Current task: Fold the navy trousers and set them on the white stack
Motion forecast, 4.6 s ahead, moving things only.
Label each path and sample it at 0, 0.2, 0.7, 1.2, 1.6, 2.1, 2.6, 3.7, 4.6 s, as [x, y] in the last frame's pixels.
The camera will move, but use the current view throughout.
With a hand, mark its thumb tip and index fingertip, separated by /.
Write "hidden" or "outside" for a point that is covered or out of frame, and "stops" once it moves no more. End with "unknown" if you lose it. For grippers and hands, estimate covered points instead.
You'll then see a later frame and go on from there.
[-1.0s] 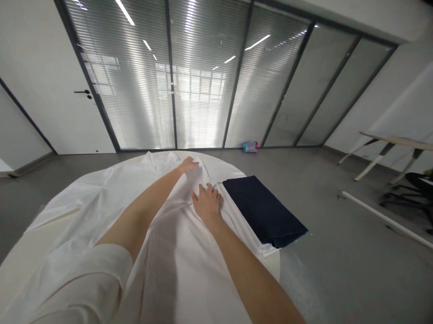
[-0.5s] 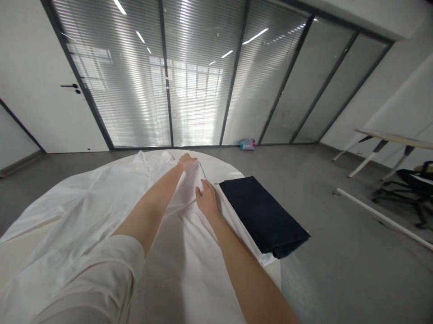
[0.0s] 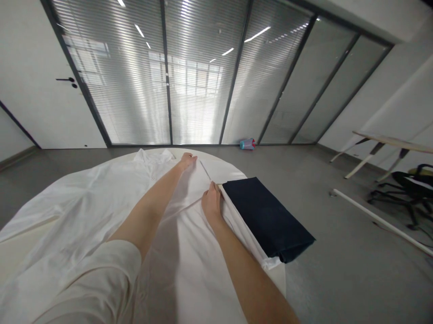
white shirt: [150, 236] [152, 237] [152, 237] [148, 249] [147, 254] [146, 264] [142, 275] [139, 286] [153, 247]
right hand: [211, 191]/[210, 182] [200, 190]/[201, 184] [186, 197]/[197, 185] [161, 198]/[168, 186] [140, 211]/[146, 195] [120, 244]/[126, 219] [96, 273]/[92, 256] [90, 282]/[91, 271] [140, 199]/[146, 185]

